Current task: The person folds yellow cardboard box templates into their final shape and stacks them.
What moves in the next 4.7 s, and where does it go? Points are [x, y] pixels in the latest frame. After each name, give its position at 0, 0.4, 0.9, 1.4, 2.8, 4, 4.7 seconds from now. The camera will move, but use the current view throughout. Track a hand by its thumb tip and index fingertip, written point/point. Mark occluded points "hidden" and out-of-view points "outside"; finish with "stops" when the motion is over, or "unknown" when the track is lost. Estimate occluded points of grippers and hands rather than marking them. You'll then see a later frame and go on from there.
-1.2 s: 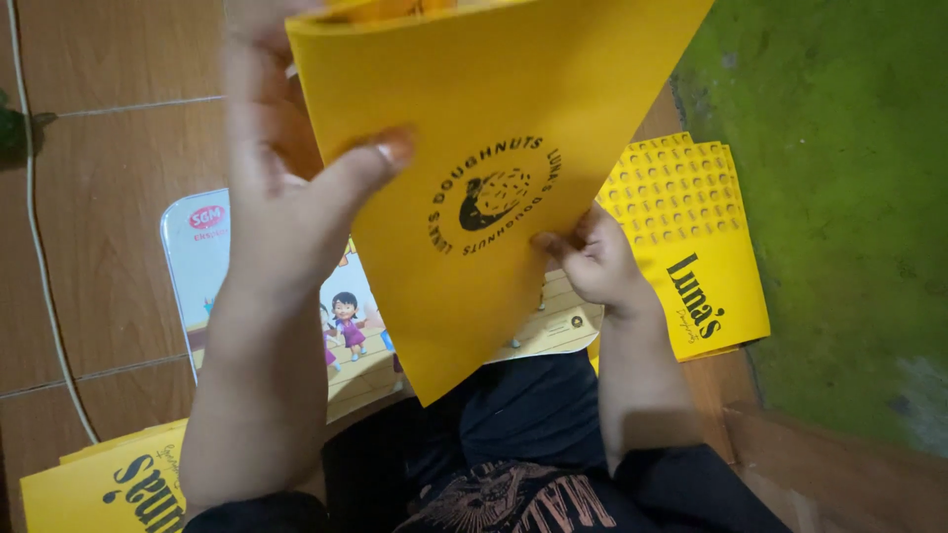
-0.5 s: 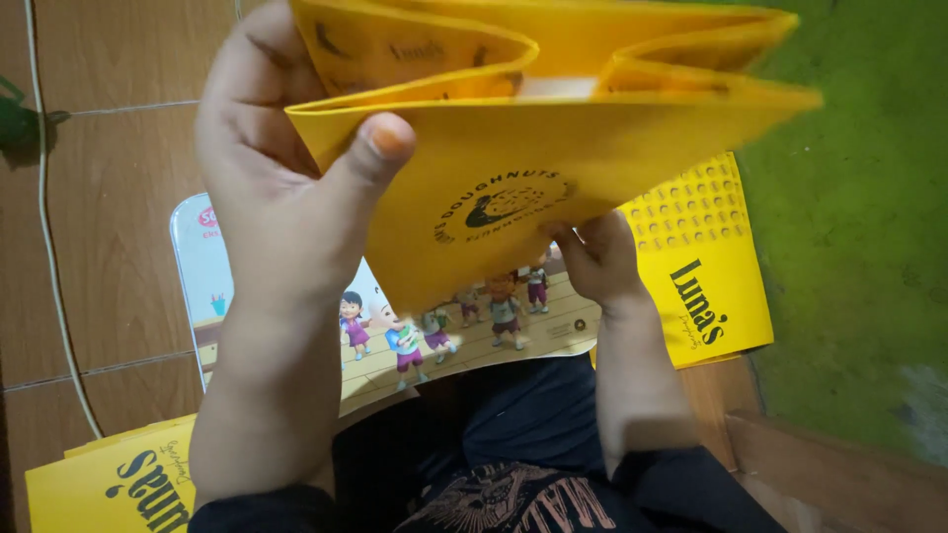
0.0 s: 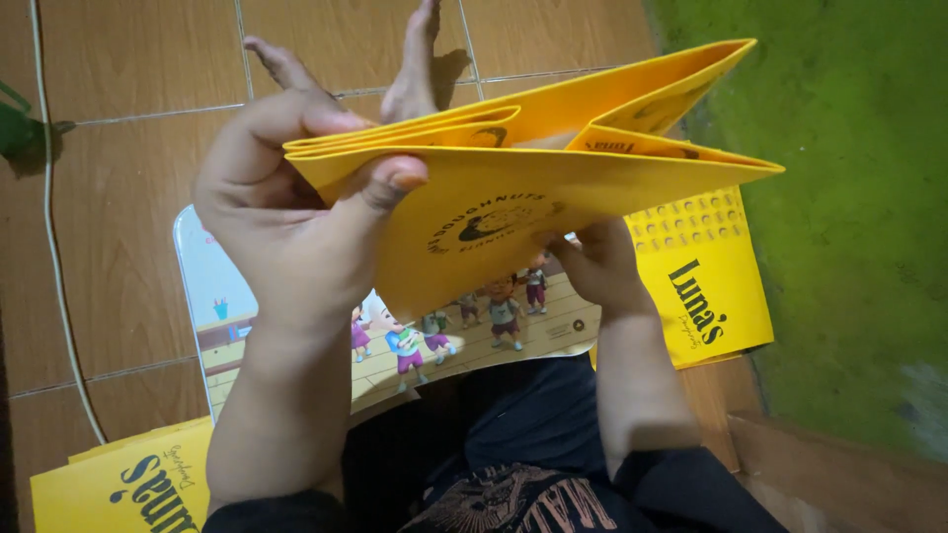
yellow folded cardboard box with doughnut logo: [501, 207] [507, 217] [551, 225] [542, 198] [466, 301] [468, 301] [475, 303]
left hand: [410, 173]/[348, 132] [407, 185]/[385, 163] [525, 208]/[439, 169] [483, 212]/[449, 166] [447, 217]/[431, 177] [440, 322]/[436, 286] [425, 338]/[412, 312]
right hand: [544, 243]/[548, 216] [659, 220]/[713, 105] [751, 195]/[753, 154] [573, 209]/[603, 171] [422, 198]/[443, 136] [495, 289]/[484, 254] [545, 339]/[523, 293]

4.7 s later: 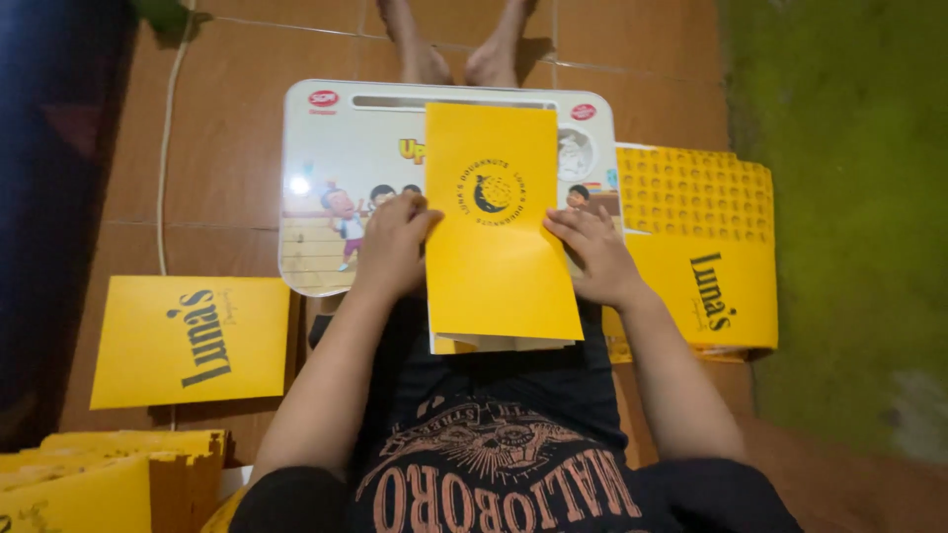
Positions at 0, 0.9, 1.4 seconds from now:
right hand: [553, 274]/[543, 225] [540, 241]/[545, 218] [540, 240]/[547, 220]

